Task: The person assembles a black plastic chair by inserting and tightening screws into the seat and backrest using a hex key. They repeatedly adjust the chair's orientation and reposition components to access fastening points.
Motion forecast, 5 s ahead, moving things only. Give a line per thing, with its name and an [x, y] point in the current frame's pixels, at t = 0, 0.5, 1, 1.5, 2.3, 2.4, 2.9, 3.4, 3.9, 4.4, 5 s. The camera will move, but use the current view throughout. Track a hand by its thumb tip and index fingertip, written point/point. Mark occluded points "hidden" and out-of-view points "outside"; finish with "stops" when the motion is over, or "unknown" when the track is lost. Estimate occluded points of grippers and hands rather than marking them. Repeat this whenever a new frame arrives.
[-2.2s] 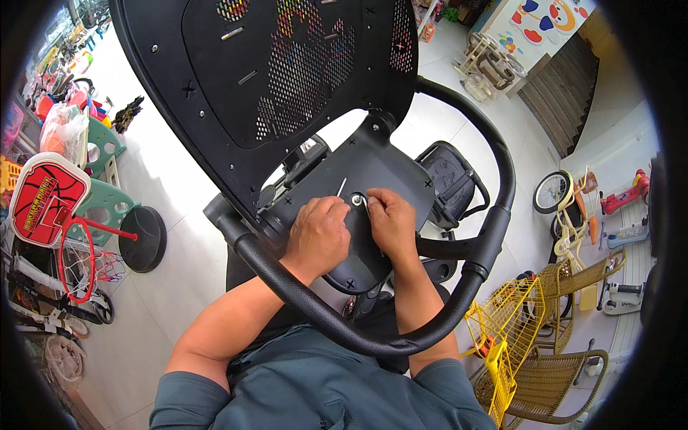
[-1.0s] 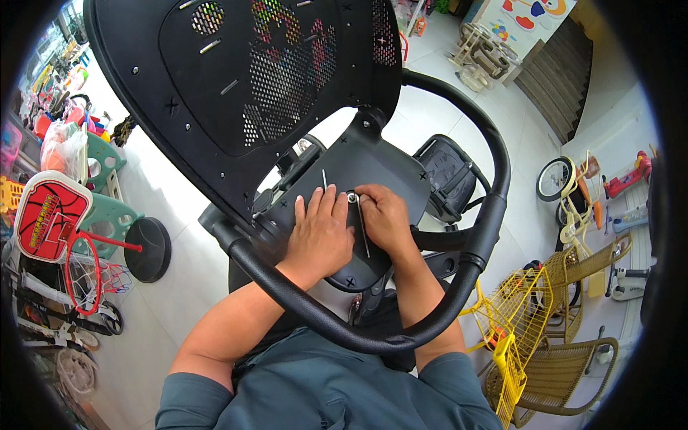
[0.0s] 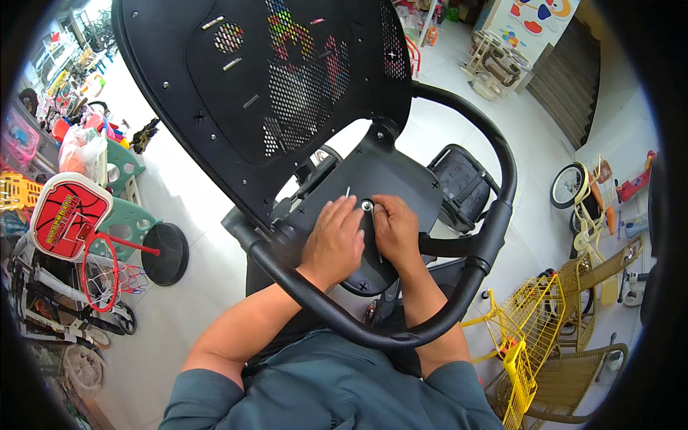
black plastic stroller chair: [355, 173] [352, 174] [345, 173] [340, 176] [347, 173] [348, 172] [351, 171] stops
T-shaped metal socket wrench: [347, 193] [343, 214] stops
left hand: [360, 237]/[360, 213] [209, 236]/[187, 198] [191, 144]/[193, 117] [188, 143]/[196, 123] [199, 110]/[193, 67] [194, 101]/[190, 64] outside outside outside [345, 43]/outside [352, 93]/[379, 75]

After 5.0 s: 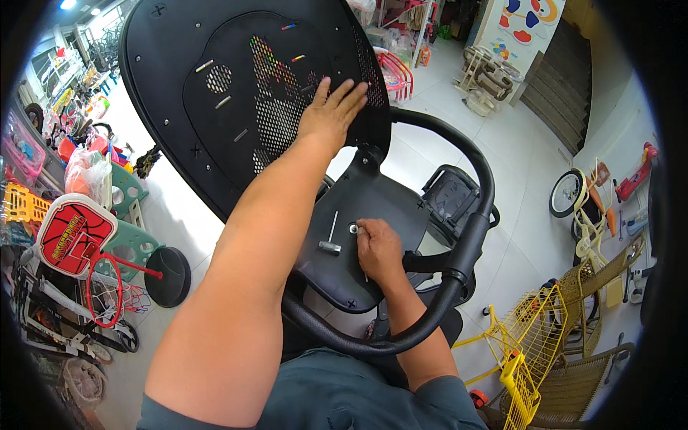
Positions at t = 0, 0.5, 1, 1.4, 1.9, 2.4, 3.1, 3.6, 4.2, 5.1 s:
black plastic stroller chair: [344, 196] [344, 194] [342, 197] [344, 196] [347, 197] [349, 197] [342, 200] [344, 199] [349, 185] [349, 182]
T-shaped metal socket wrench: [331, 238] [331, 238] [331, 238] [331, 238] [331, 238] [331, 238] [331, 238] [335, 217] [332, 202] [332, 200]
left hand: [338, 123]/[363, 103] [329, 160]/[347, 151] [336, 145]/[354, 106] [254, 236]/[222, 229] [234, 253]/[229, 247] [255, 248]/[257, 234] [311, 330]/[313, 321] [338, 253]/[343, 235] [339, 239]/[339, 216] [342, 241]/[339, 217]
right hand: [362, 229]/[360, 223] [361, 227]/[359, 222] [361, 228]/[359, 222] [361, 229]/[358, 223] [359, 229]/[357, 223] [359, 229]/[358, 224] [369, 226]/[366, 218] [369, 225]/[366, 219] [366, 272]/[366, 259] [399, 425]/[401, 425]

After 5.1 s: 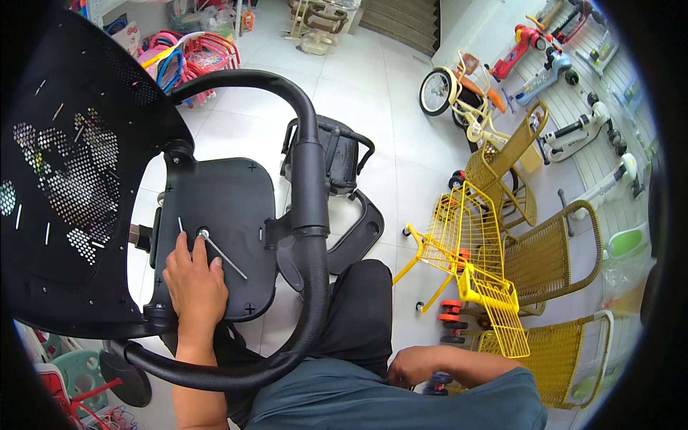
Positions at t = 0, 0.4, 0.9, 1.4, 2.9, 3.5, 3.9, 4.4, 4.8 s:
black plastic stroller chair: [187, 198] [185, 199] [184, 199] [184, 202] [177, 218] [174, 219] [169, 218] stops
T-shaped metal socket wrench: [181, 226] [183, 225] [183, 225] [185, 227] [183, 229] [181, 233] [178, 231] [179, 250] [179, 250]
left hand: [213, 263]/[197, 239] [220, 264]/[201, 238] [220, 264]/[203, 240] [220, 268]/[203, 243] [221, 266]/[203, 244] [220, 266]/[203, 247] [219, 264]/[199, 242] [218, 317]/[209, 304] outside
right hand: [397, 390]/[398, 387] [384, 388]/[384, 380] [374, 381]/[375, 375] [369, 379]/[371, 374] [245, 277]/[239, 273] [243, 278]/[238, 275] [243, 274]/[237, 272] [244, 267]/[236, 262] [245, 274]/[236, 269]

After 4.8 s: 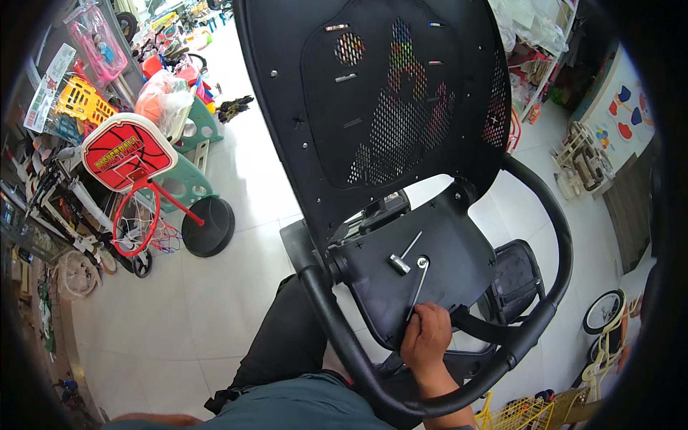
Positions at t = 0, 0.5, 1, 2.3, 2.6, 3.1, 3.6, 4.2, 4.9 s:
black plastic stroller chair: [414, 224] [411, 224] [412, 222] [416, 236] [413, 240] [414, 239] [413, 242] [409, 243] [407, 241]
silver hex key: [418, 289] [414, 290] [413, 291] [395, 297] [390, 300] [391, 300] [390, 305] [393, 298] [392, 297]
T-shaped metal socket wrench: [404, 256] [404, 256] [404, 256] [399, 244] [395, 249] [396, 249] [396, 252] [388, 272] [388, 272]
pink plastic stool: hidden [193, 391] [194, 390] [209, 378] stops
left hand: [216, 395]/[204, 385] [181, 396]/[168, 385] [183, 396]/[172, 392] [391, 276]/[393, 263] [385, 279]/[388, 268] [386, 278]/[390, 265] [382, 279]/[391, 263] [215, 216]/[235, 219] [163, 54]/[186, 53]
right hand: [415, 318]/[416, 308] [414, 314]/[416, 305] [412, 315]/[414, 305] [394, 323]/[395, 313] [389, 327]/[390, 316] [394, 325]/[393, 316] [380, 336]/[389, 322] [390, 313]/[403, 298] [384, 315]/[397, 300]

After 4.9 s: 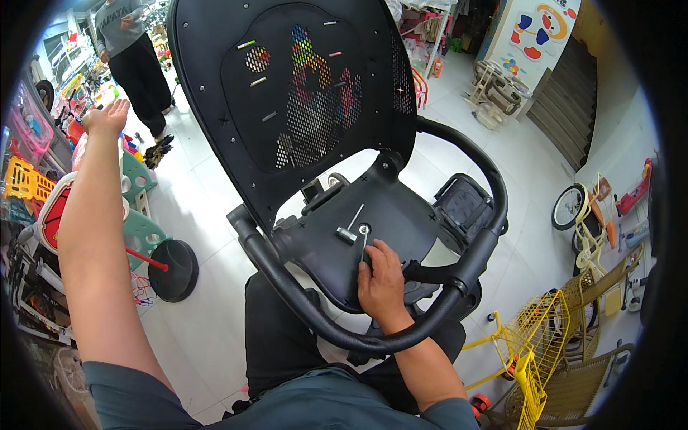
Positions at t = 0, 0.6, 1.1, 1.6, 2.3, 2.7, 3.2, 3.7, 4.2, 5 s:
left hand: [95, 107]/[114, 102] [99, 97]/[118, 97] [96, 103]/[115, 100] [120, 131]/[126, 132] [340, 269]/[358, 268] [354, 276]/[364, 262] [342, 271]/[357, 271] [339, 268]/[341, 268] [329, 265]/[337, 274] [332, 263]/[336, 255]

